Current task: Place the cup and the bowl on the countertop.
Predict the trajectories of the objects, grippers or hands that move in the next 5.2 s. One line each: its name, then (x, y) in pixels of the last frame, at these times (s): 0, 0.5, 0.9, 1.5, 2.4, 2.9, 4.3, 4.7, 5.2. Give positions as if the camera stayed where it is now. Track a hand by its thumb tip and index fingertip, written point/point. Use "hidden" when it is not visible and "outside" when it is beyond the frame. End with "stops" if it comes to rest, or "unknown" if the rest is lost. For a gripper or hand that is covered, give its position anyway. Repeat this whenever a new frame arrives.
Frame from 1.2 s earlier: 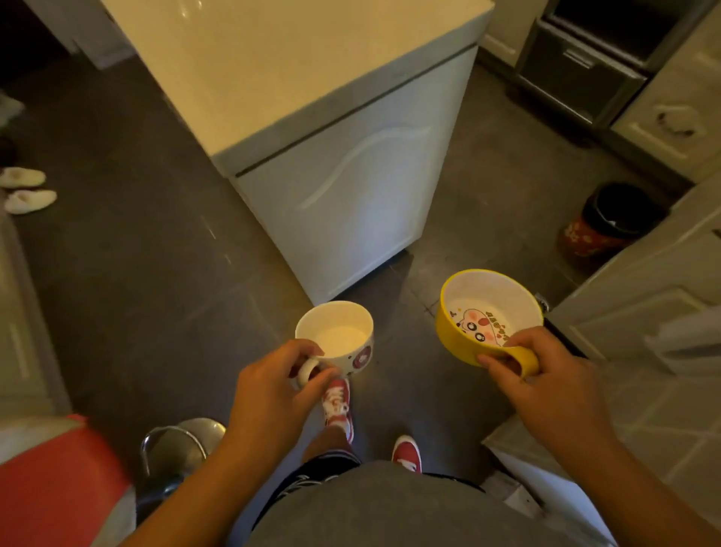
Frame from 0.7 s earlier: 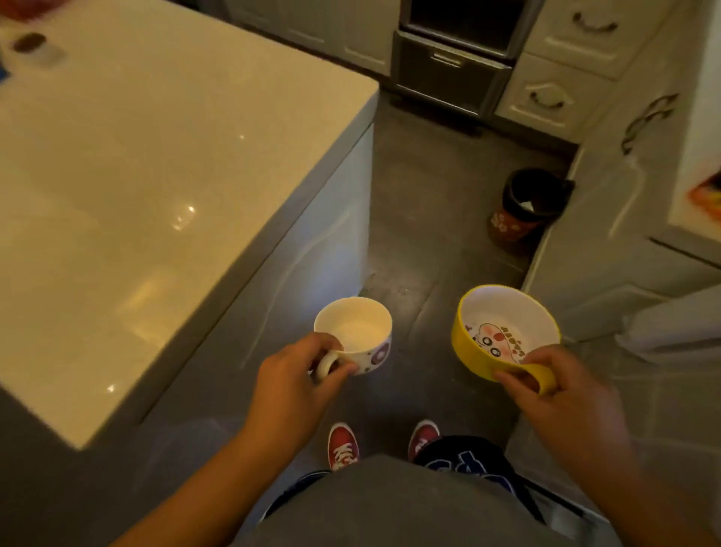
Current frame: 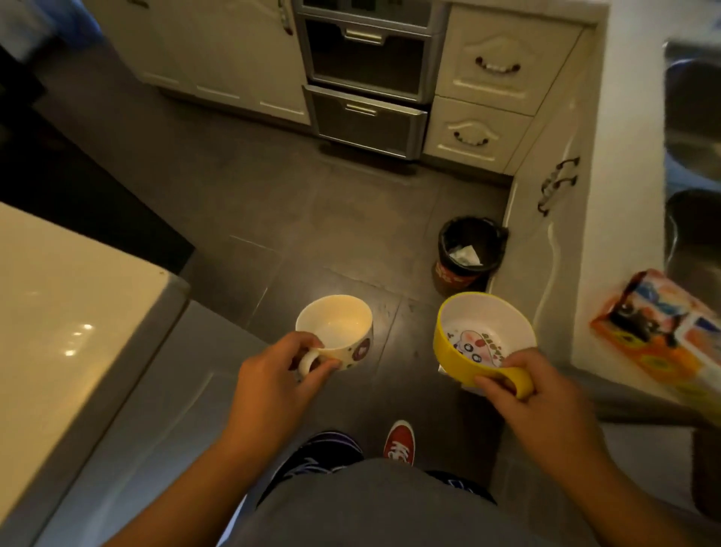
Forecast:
white cup with purple print: (336, 330) (306, 187) (328, 80) (272, 10) outside outside outside stops
yellow cartoon bowl with handle: (484, 338) (410, 152) (430, 93) outside outside outside outside outside outside
left hand: (333, 368)/(323, 349) (315, 213)/(304, 197) (334, 104)/(324, 88) (283, 28)/(274, 13) outside outside outside stops
right hand: (474, 386)/(498, 379) (406, 185)/(422, 171) (428, 124)/(438, 107) outside outside outside outside outside outside

